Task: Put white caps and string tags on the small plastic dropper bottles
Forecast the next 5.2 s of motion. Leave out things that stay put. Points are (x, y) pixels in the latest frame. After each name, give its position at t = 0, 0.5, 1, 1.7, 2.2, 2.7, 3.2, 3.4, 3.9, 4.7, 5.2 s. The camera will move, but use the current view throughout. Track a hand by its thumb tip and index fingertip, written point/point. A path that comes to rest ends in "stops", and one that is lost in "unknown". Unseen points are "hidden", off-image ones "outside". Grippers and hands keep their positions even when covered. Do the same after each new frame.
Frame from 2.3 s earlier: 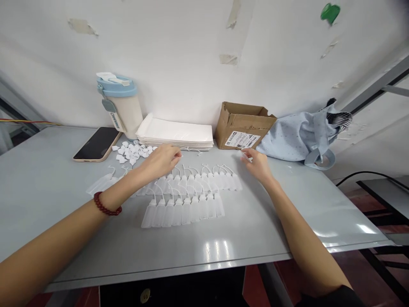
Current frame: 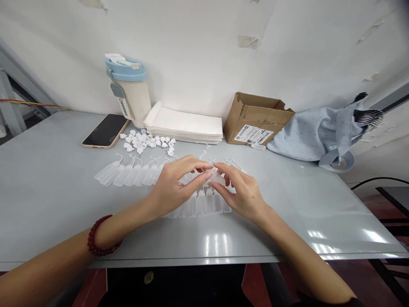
translucent dropper bottle: (217, 176) (215, 172) (215, 180) (232, 197) (234, 201) stops
white string tag: (208, 171) (209, 163) (211, 160) (231, 179) hidden hidden hidden hidden (226, 183) stops
white string tag: hidden hidden hidden hidden hidden hidden hidden hidden (205, 144) (205, 147) (176, 141)
left hand: (209, 175)/(213, 169) (211, 179)/(210, 156) (218, 191)/(218, 167) (234, 210)/(236, 187) (238, 212)/(234, 195) (237, 213)/(230, 194) (236, 214)/(229, 194) (238, 210)/(228, 189) (197, 145)/(199, 148) (202, 149)/(201, 155) (178, 148)/(180, 149)
right hand: (213, 181)/(212, 167) (216, 180)/(213, 166) (219, 177)/(208, 171) (243, 172)/(236, 181) (248, 170)/(247, 182) (244, 170)/(248, 185) (243, 170)/(247, 185) (246, 167)/(247, 179) (259, 151)/(255, 143) (260, 155)/(253, 145) (263, 154)/(258, 148)

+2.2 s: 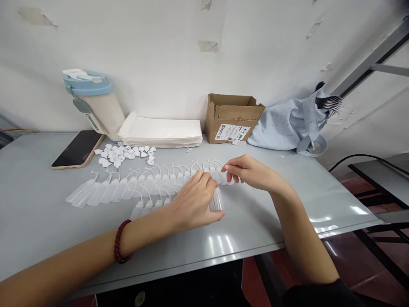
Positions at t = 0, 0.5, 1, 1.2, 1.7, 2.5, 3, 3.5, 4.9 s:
translucent dropper bottle: (240, 142) (240, 142) (240, 142) (240, 142) (238, 143) (239, 142) (240, 144) (215, 151) (188, 184)
white string tag: hidden hidden hidden hidden (185, 148) (185, 151) (149, 151) (165, 164) (173, 171)
left hand: (221, 211)/(216, 195) (221, 212)/(214, 194) (220, 213)/(213, 194) (220, 209)/(210, 190) (176, 151)/(180, 153) (182, 153)/(182, 160) (151, 157)/(154, 158) (167, 171)/(171, 172) (180, 183)/(183, 183)
right hand: (226, 168)/(227, 180) (223, 169)/(228, 183) (222, 169)/(227, 183) (224, 166)/(227, 177) (239, 148)/(234, 140) (242, 150)/(234, 142) (245, 150)/(240, 144) (215, 156)/(213, 148) (189, 190)/(176, 176)

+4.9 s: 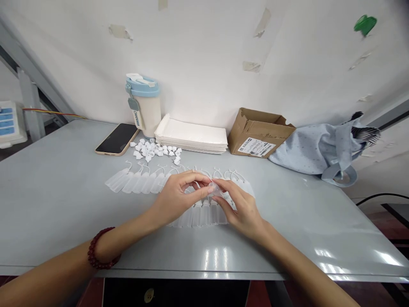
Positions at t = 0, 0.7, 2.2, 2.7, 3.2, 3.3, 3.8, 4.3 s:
white string tag: (206, 175) (206, 177) (212, 173) (209, 175) (207, 178) (206, 179) (207, 191) (205, 200)
small white cap: hidden hidden (174, 158) (200, 192) (207, 188) (206, 190) (212, 194) (211, 191)
left hand: (213, 188)/(214, 188) (215, 193)/(212, 189) (177, 161)/(177, 163) (203, 192)/(202, 193) (210, 189)/(212, 193) (210, 192)/(212, 196) (210, 196)/(218, 196) (214, 193)/(215, 197)
right hand: (217, 196)/(211, 180) (216, 198)/(212, 183) (220, 190)/(218, 182) (218, 192)/(215, 183) (217, 196)/(209, 184) (217, 197)/(209, 185) (220, 190)/(214, 186) (219, 199)/(216, 188)

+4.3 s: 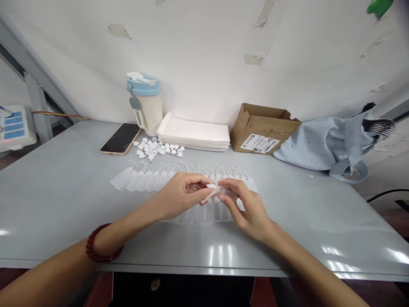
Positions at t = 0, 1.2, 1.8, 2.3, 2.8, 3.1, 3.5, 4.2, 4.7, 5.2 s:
translucent dropper bottle: (226, 193) (229, 198) (230, 205) (222, 188) (223, 192) (224, 193) (223, 191) (222, 191) (252, 158) (251, 160)
white string tag: (208, 198) (209, 198) (211, 206) (206, 198) (201, 189) (207, 196) (203, 187) (204, 190) (236, 147) (235, 155)
small white cap: (213, 188) (221, 198) (223, 206) (212, 188) (214, 191) (216, 193) (215, 189) (214, 190) (245, 152) (243, 157)
left hand: (216, 191)/(218, 194) (222, 199)/(224, 203) (218, 209)/(225, 210) (218, 186)/(213, 199) (217, 193)/(214, 200) (216, 197)/(215, 198) (218, 188)/(213, 202) (214, 192)/(214, 195) (166, 155)/(164, 158) (153, 155)/(147, 161)
right hand: (222, 197)/(218, 185) (228, 188)/(224, 184) (220, 187)/(218, 191) (224, 196)/(220, 187) (226, 189)/(219, 196) (226, 184)/(232, 201) (225, 188)/(218, 194) (225, 183)/(223, 198) (253, 158)/(249, 168) (248, 161)/(252, 159)

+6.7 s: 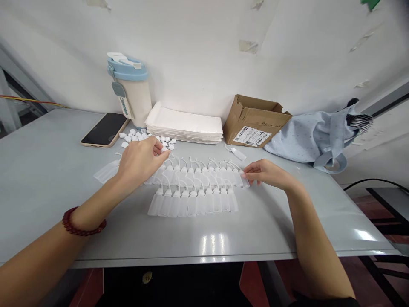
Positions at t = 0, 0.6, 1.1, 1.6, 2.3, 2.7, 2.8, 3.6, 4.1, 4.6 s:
translucent dropper bottle: (245, 179) (247, 173) (220, 172) (218, 183) (216, 184) (217, 184) (216, 186) (217, 181) (221, 189) (216, 190)
small white cap: (164, 150) (168, 149) (204, 179) (204, 179) (206, 182) (205, 182) (204, 183) (207, 181) (206, 185) (209, 192)
left hand: (168, 151)/(161, 153) (172, 152)/(165, 153) (206, 183)/(204, 178) (207, 182)/(205, 181) (204, 185)/(208, 184) (207, 179)/(204, 189) (206, 182)/(203, 192) (207, 188)/(210, 181) (208, 187)/(208, 187) (209, 193)/(208, 194)
right hand: (243, 177)/(244, 180) (245, 171)/(246, 173) (221, 175)/(221, 170) (213, 187)/(209, 179) (212, 183)/(206, 181) (210, 189)/(208, 179) (210, 191)/(208, 181) (213, 183)/(209, 176) (207, 192)/(208, 185) (210, 183)/(219, 194)

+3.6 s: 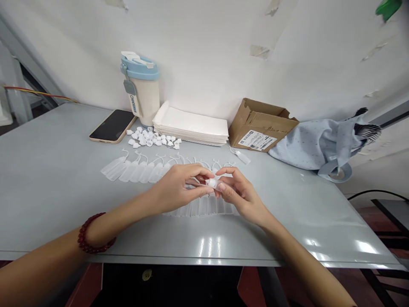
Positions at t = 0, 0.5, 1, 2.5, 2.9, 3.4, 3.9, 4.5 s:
translucent dropper bottle: (222, 183) (226, 191) (222, 192) (222, 185) (225, 182) (224, 185) (223, 186) (245, 158)
small white cap: (213, 182) (211, 186) (215, 193) (214, 185) (212, 182) (213, 184) (214, 186) (237, 152)
left hand: (212, 189)/(215, 182) (214, 188)/(213, 189) (214, 195)/(213, 195) (209, 189)/(213, 189) (213, 187)/(213, 188) (210, 188)/(213, 190) (207, 188)/(211, 194) (177, 147)/(178, 147)
right hand: (219, 184)/(215, 178) (213, 193)/(213, 187) (216, 185)/(224, 196) (222, 179)/(225, 196) (220, 186)/(214, 181) (221, 184)/(215, 190) (221, 181)/(231, 197) (245, 158)/(239, 161)

